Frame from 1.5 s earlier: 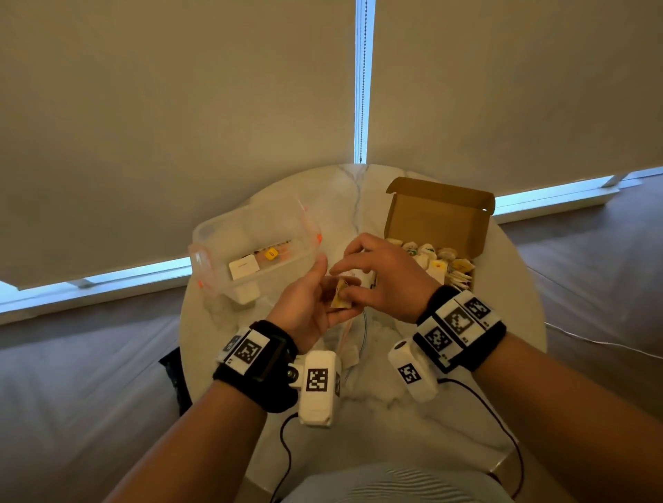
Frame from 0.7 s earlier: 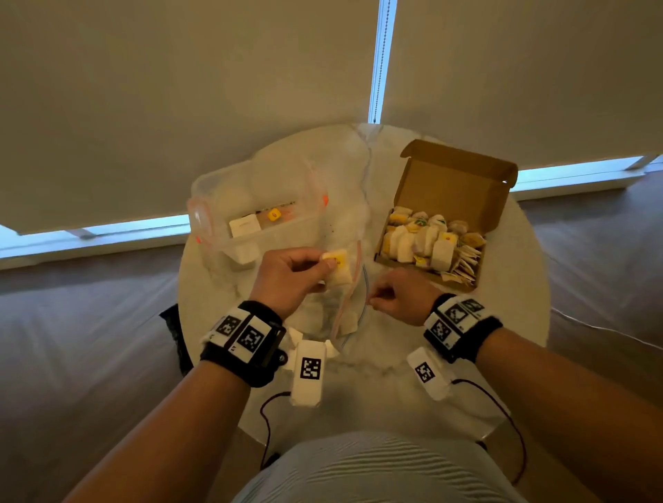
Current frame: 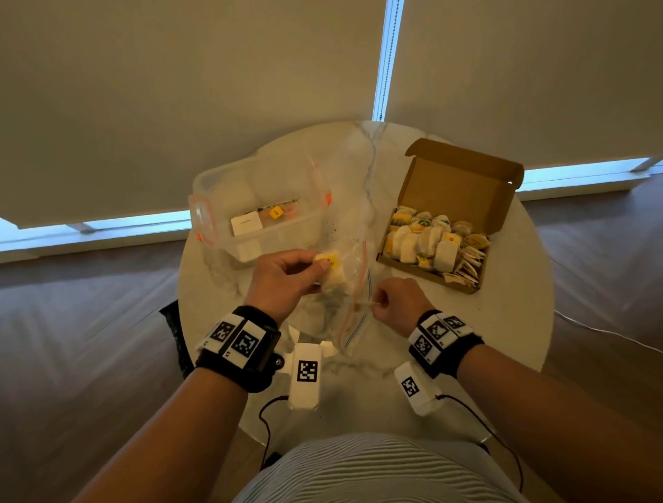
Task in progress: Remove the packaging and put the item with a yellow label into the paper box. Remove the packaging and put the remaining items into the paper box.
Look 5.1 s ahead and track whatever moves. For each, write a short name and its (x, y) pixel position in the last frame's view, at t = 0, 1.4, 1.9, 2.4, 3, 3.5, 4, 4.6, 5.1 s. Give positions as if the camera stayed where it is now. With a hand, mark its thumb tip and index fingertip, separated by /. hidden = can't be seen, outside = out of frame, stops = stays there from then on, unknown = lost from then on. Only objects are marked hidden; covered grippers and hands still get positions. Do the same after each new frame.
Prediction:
tea bag with yellow label: (331, 269) (366, 268) (389, 241) (420, 240) (420, 234) (422, 244) stops
clear zip bag: (334, 303) (334, 303) (334, 303) (334, 303) (334, 303) (311, 296) (321, 313) (328, 324) (328, 323)
left hand: (324, 263)/(327, 260) (364, 260)/(366, 253) (357, 256)/(354, 245) (323, 248)/(327, 243) (289, 243)/(294, 237) (272, 274)/(257, 256) (282, 272)/(281, 274) (287, 276)/(290, 281) (319, 301)/(329, 291)
right hand: (375, 307)/(376, 308) (368, 250)/(367, 241) (395, 235)/(396, 233) (421, 233)/(422, 233) (420, 235)/(416, 240) (350, 253)/(355, 266) (374, 297)/(377, 291) (386, 305)/(389, 304) (365, 293)/(367, 295)

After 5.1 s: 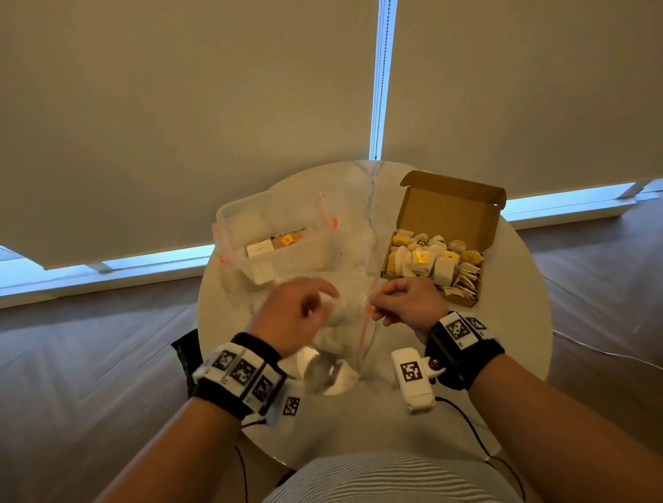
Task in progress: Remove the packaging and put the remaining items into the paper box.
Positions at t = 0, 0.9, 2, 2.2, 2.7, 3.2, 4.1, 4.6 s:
clear zip bag: (340, 324) (337, 306) (337, 315) (339, 316) (354, 328) stops
white tea bag: hidden hidden (367, 314) (389, 292) (413, 229) (395, 245) (365, 251) (362, 251)
bunch of white tea bags: hidden hidden (348, 326) (376, 308) (383, 259) (368, 268) (343, 260) (337, 263)
left hand: (331, 303)/(339, 293) (330, 331)/(348, 315) (327, 321)/(331, 305) (334, 321)/(336, 304) (386, 306)/(379, 269) (398, 306)/(389, 248) (371, 274)/(368, 258) (362, 274)/(359, 263)
right hand: (371, 300)/(373, 301) (344, 332)/(335, 318) (368, 325)/(358, 313) (386, 302)/(377, 289) (397, 243)/(391, 226) (381, 258)/(375, 242) (367, 263)/(368, 250) (363, 248)/(361, 263)

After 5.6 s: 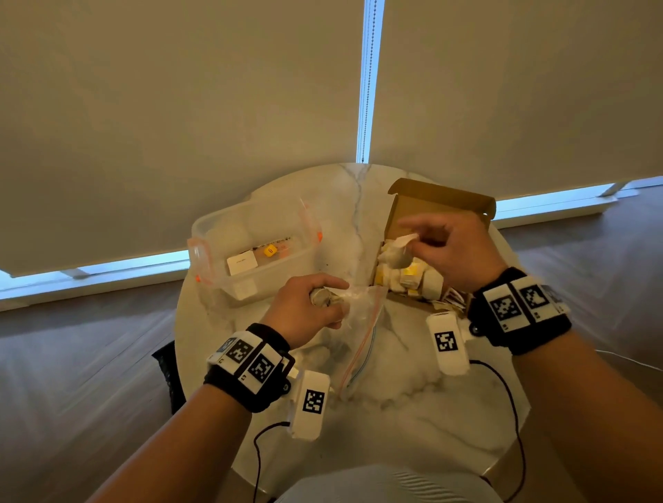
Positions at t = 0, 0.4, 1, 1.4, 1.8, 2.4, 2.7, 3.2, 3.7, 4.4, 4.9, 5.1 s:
white tea bag: (397, 252) (436, 258) (423, 274) hidden hidden hidden hidden hidden hidden hidden hidden hidden
white tea bag: hidden hidden hidden hidden hidden (336, 277) (363, 266) (362, 262) (321, 273) (302, 272) (356, 288) (374, 275)
bunch of white tea bags: (323, 298) (327, 295) (326, 291) (330, 290) (321, 299) (317, 293) (319, 292) (308, 281) (286, 274) (273, 275) (323, 275) (322, 272)
left hand: (347, 304)/(347, 286) (353, 302)/(353, 287) (348, 294)/(348, 281) (322, 257)/(338, 266) (316, 257)/(342, 274) (331, 281)/(338, 277) (329, 281)/(340, 277) (335, 279)/(338, 278) (313, 263)/(314, 266) (295, 267)/(299, 268) (351, 270)/(355, 273) (347, 267)/(353, 270)
right hand: (407, 244)/(396, 223) (440, 247)/(438, 242) (428, 264)/(427, 269) (342, 298)/(342, 278) (340, 283)/(337, 284) (348, 275)/(347, 273) (372, 250)/(376, 242) (376, 259)/(361, 250) (347, 247)/(340, 243) (348, 269)/(347, 269) (354, 274)/(347, 260) (379, 265)/(379, 261)

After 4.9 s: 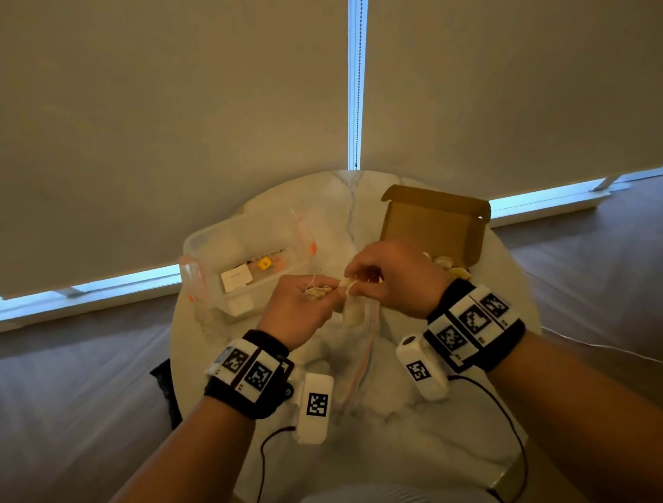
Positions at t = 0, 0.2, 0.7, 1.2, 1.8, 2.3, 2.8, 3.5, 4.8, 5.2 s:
white tea bag: (352, 304) (370, 290) (450, 284) (443, 288) hidden hidden hidden hidden hidden hidden
white tea bag: hidden hidden hidden hidden (335, 303) (343, 295) (349, 281) (343, 279) (442, 281) (447, 288)
bunch of white tea bags: (317, 291) (317, 288) (327, 292) (336, 290) hidden hidden hidden hidden (332, 274) (340, 276)
left hand: (346, 285)/(350, 289) (342, 282)/(348, 286) (349, 288)/(353, 295) (354, 290)/(360, 291) (323, 264)/(356, 278) (334, 287)/(350, 287) (326, 282)/(340, 279) (328, 277)/(335, 270) (317, 277)/(329, 275) (327, 278)/(338, 276)
right hand: (349, 289)/(342, 275) (375, 279)/(375, 275) (447, 274)/(448, 270) (444, 277)/(441, 269) (338, 305)/(334, 277) (353, 283)/(345, 275) (364, 266)/(356, 263) (351, 270)/(344, 257) (433, 257)/(433, 256) (451, 253)/(438, 256)

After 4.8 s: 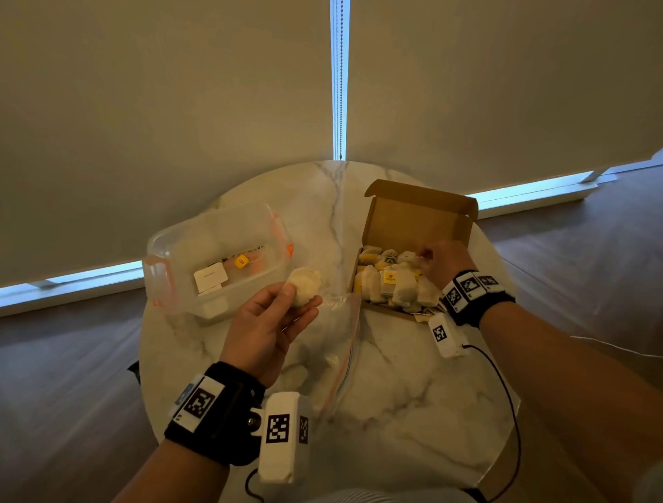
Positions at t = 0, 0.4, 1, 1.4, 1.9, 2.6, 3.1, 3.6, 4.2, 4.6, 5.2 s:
clear zip bag: (319, 353) (319, 353) (319, 353) (319, 353) (319, 353) (285, 367) (302, 366) (301, 362) (296, 347) (290, 340) (288, 350)
bunch of white tea bags: (304, 285) (312, 287) (345, 283) (409, 268) (391, 265) (388, 283) stops
bunch of white tea bags: hidden hidden hidden hidden hidden (281, 367) hidden hidden (299, 377) (303, 371) (311, 360)
left hand: (288, 287)/(301, 284) (299, 288)/(311, 285) (309, 307)/(318, 299) (285, 311)/(296, 304) (263, 310)/(274, 302) (259, 331)/(236, 310) (265, 346)/(266, 347) (278, 352)/(282, 329) (277, 379)/(287, 372) (282, 383)/(294, 373) (276, 370)/(279, 357)
right hand: (416, 259)/(416, 257) (435, 255)/(421, 258) (357, 268)/(355, 265) (407, 260)/(404, 257) (386, 258)/(388, 254) (331, 323)/(328, 317) (354, 349)/(354, 346) (337, 338)/(342, 337) (314, 369)/(309, 362) (300, 375)/(285, 365) (327, 371)/(317, 355)

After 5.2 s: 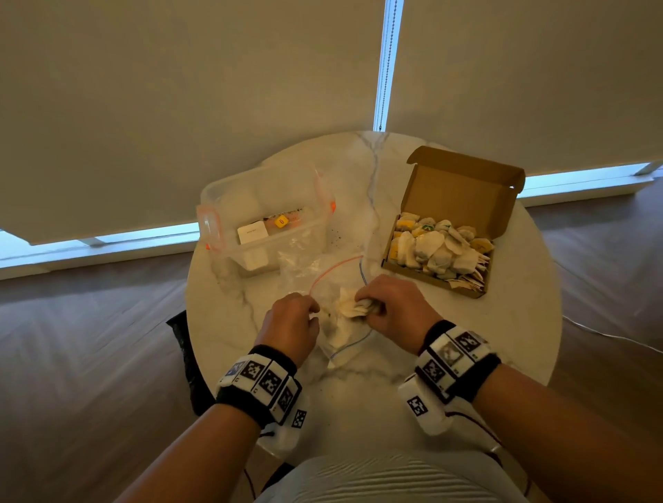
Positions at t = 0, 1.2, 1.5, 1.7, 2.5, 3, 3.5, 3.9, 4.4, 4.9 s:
clear zip bag: (329, 296) (359, 320) stops
bunch of white tea bags: (351, 306) (337, 249) (339, 260) (341, 268) (342, 274) (342, 274) (347, 271) (345, 274) (345, 269) (345, 268)
white tea bag: hidden hidden hidden hidden hidden hidden (357, 262) (363, 263) (388, 237) (470, 218)
left hand: (316, 314)/(318, 305) (345, 237)/(362, 240) (353, 255)/(367, 257) (360, 264)/(374, 263) (326, 228)/(375, 256) (328, 229)/(373, 260) (333, 231)/(375, 258) (346, 245)/(368, 260) (346, 240)/(366, 264) (343, 240)/(364, 260)
right hand: (364, 319)/(356, 303) (342, 281)/(346, 251) (358, 240)/(353, 223) (353, 239)/(352, 235) (348, 257)/(337, 242) (351, 248)/(351, 246) (368, 242)/(367, 240) (365, 243)/(360, 241) (398, 220)/(393, 215) (473, 207)/(471, 201)

